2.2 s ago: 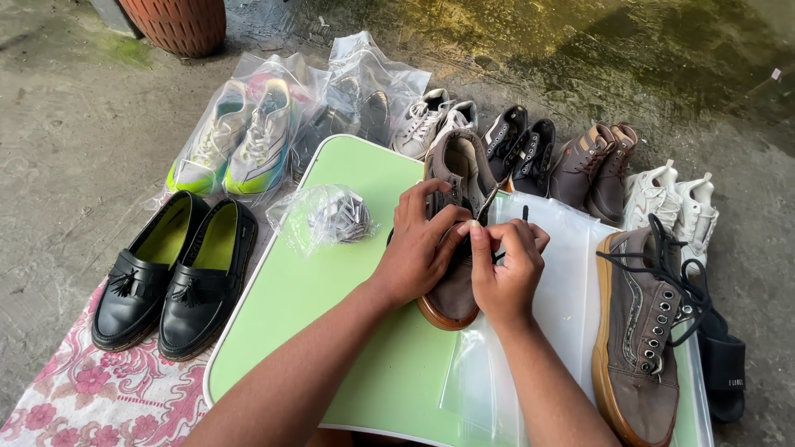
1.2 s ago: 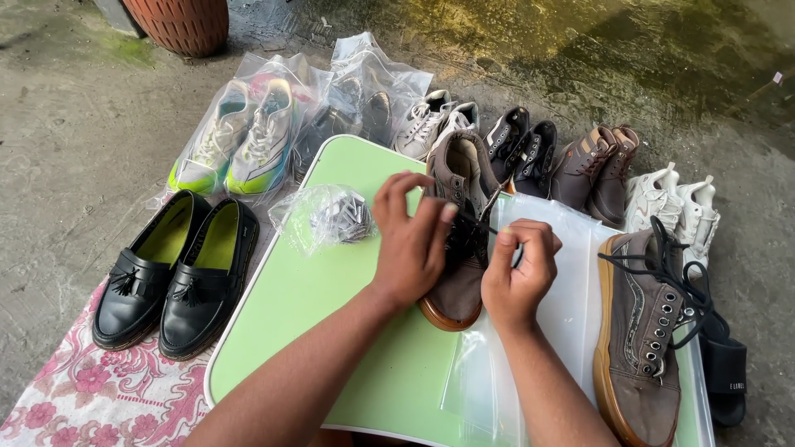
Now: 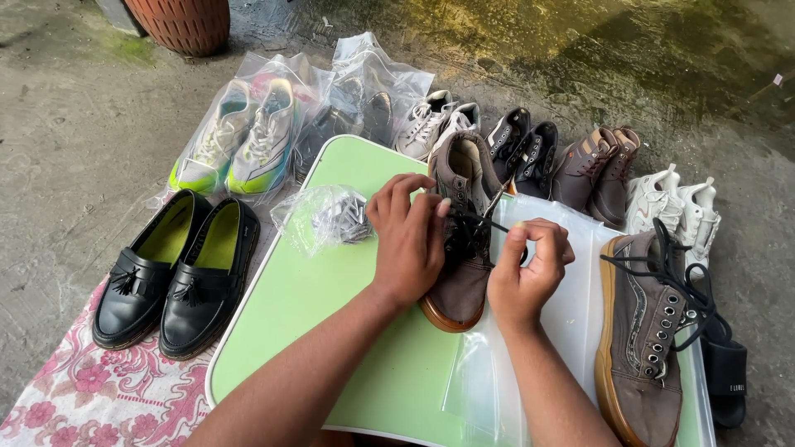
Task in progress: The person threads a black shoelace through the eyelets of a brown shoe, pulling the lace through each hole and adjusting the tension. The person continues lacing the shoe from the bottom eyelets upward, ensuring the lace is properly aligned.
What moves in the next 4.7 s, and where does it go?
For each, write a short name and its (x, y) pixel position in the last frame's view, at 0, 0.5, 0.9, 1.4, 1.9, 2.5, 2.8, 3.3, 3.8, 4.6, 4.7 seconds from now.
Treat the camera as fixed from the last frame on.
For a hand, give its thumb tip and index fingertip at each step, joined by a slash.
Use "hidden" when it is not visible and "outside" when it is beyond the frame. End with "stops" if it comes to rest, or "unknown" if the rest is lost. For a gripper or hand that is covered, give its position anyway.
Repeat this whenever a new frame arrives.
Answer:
left hand: (446, 205)/(438, 211) (473, 226)/(466, 228) (477, 230)/(471, 204) (466, 220)/(460, 223) (466, 217)/(456, 221) (465, 219)/(454, 224) (482, 236)/(480, 225) (472, 227)/(464, 229) (474, 230)/(468, 235) stops
right hand: (521, 224)/(516, 239) (507, 226)/(505, 244) (505, 227)/(499, 244) (509, 229)/(503, 247) (505, 230)/(499, 250) (500, 229)/(497, 247) (498, 229)/(494, 245) (503, 228)/(498, 244) (494, 230)/(489, 247) (492, 230)/(487, 243) (501, 229)/(497, 242)

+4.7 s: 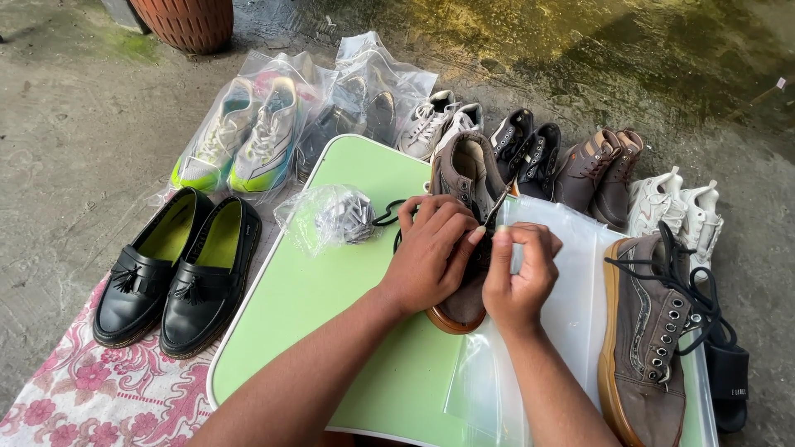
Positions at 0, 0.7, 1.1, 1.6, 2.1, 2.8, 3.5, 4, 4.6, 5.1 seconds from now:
right hand: (505, 231)/(501, 243) (527, 220)/(523, 225) (511, 227)/(505, 238) (509, 226)/(508, 238) (488, 230)/(482, 241) (533, 225)/(521, 241) (485, 231)/(485, 225) (504, 230)/(503, 239) (536, 227)/(523, 241) (521, 233)/(516, 246)

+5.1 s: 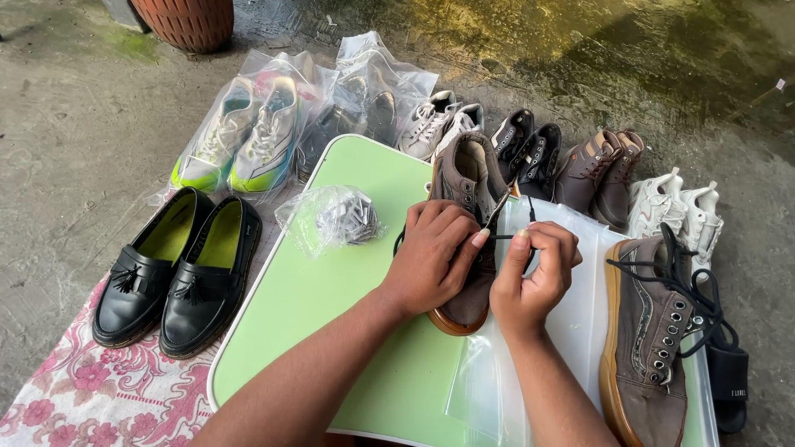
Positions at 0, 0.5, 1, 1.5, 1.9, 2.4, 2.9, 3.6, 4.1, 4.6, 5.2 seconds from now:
black shoelace: (493, 237) (496, 240) (485, 227) (484, 223) (486, 226) (490, 231) (486, 234) (488, 233) (488, 232) (488, 234) (482, 226)
left hand: (484, 234)/(472, 242) (489, 241)/(485, 238) (475, 222)/(472, 194) (461, 217)/(463, 198) (466, 219)/(460, 217) (484, 235)/(473, 236) (486, 241)/(478, 242) (486, 236)/(491, 226) (486, 236)/(481, 237) (487, 236)/(484, 225) (469, 220)/(462, 223)
right hand: (523, 233)/(518, 246) (529, 239)/(524, 250) (519, 232)/(511, 247) (519, 233)/(511, 250) (530, 236)/(521, 253) (497, 233)/(494, 249) (498, 234)/(495, 247) (499, 232)/(494, 249) (495, 233)/(487, 248) (497, 230)/(490, 245) (530, 231)/(521, 241)

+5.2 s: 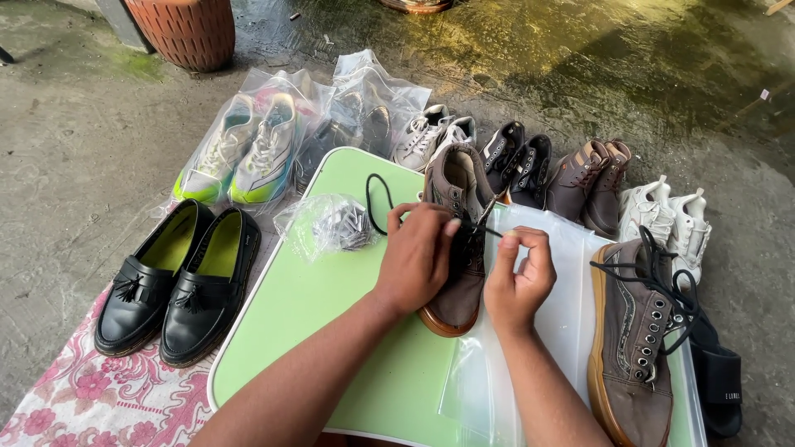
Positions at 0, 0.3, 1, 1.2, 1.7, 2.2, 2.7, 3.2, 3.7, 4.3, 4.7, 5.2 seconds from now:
black shoelace: (470, 231) (453, 229) (453, 230) (456, 228) (454, 225) (453, 223) (457, 228) (458, 227) (460, 233) (471, 237) (462, 229) (460, 231)
left hand: (457, 225)/(451, 229) (422, 211)/(429, 215) (455, 234)/(423, 225) (449, 225)/(414, 219) (457, 229)/(419, 211) (461, 227)/(419, 214) (445, 218)/(410, 224) (446, 223)/(412, 227) (444, 221)/(413, 227) stops
right hand: (515, 235)/(507, 246) (466, 243)/(465, 211) (468, 240)/(468, 229) (469, 238)/(469, 227) (469, 233)/(464, 224) (460, 235)/(458, 223) (465, 235)/(479, 246) (466, 236)/(475, 227) (463, 250)/(488, 258) (581, 234)/(542, 219) (550, 236)/(565, 211) (487, 227)/(489, 232)

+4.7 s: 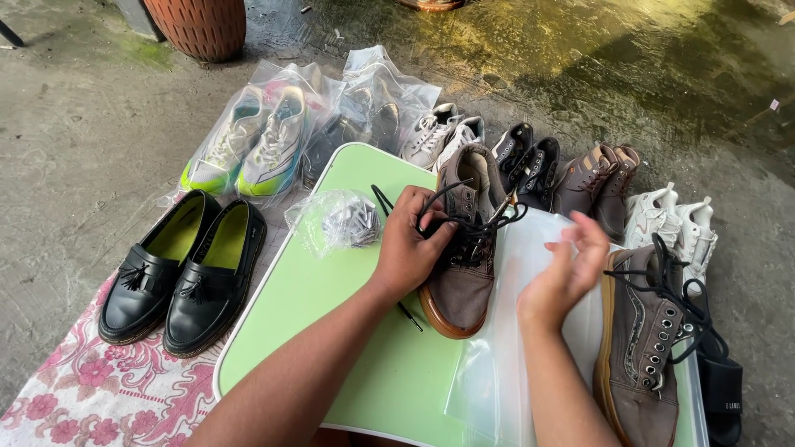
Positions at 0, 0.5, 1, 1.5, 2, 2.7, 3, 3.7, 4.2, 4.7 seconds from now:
black shoelace: (473, 230) (472, 231) (472, 232) (468, 230) (470, 233) (469, 230) (474, 230) (475, 229) (497, 244) (498, 250)
left hand: (452, 224)/(430, 228) (452, 223)/(429, 229) (452, 223)/(426, 228) (448, 222)/(424, 228) (447, 222)/(424, 227) (438, 207)/(417, 233) (433, 192)/(431, 233) (392, 182)/(414, 212) (494, 280)/(484, 276) (448, 222)/(461, 203)
right hand: (561, 240)/(578, 215) (499, 228)/(501, 234) (486, 225)/(497, 236) (475, 232)/(490, 236) (470, 240)/(486, 228) (510, 229)/(522, 221) (519, 229)/(512, 238) (535, 225)/(525, 244) (472, 249)/(467, 217) (574, 244)/(575, 232)

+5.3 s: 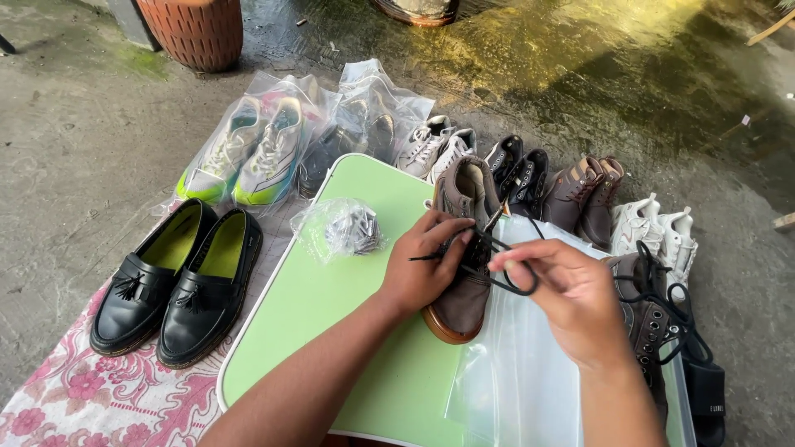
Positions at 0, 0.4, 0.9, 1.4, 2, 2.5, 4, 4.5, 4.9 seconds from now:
left hand: (468, 235)/(475, 224) (445, 232)/(450, 219) (438, 222)/(466, 223) (458, 257)/(477, 208) (462, 258)/(473, 208) (455, 224)/(464, 216) (445, 221)/(468, 206) (448, 224)/(469, 210) (463, 227)/(470, 216)
right hand: (507, 269)/(506, 257) (642, 261)/(649, 240) (491, 268)/(497, 254) (471, 262)/(499, 225) (477, 261)/(503, 230) (482, 263)/(501, 231) (479, 267)/(479, 270) (483, 255)/(489, 261) (484, 259)/(493, 268)

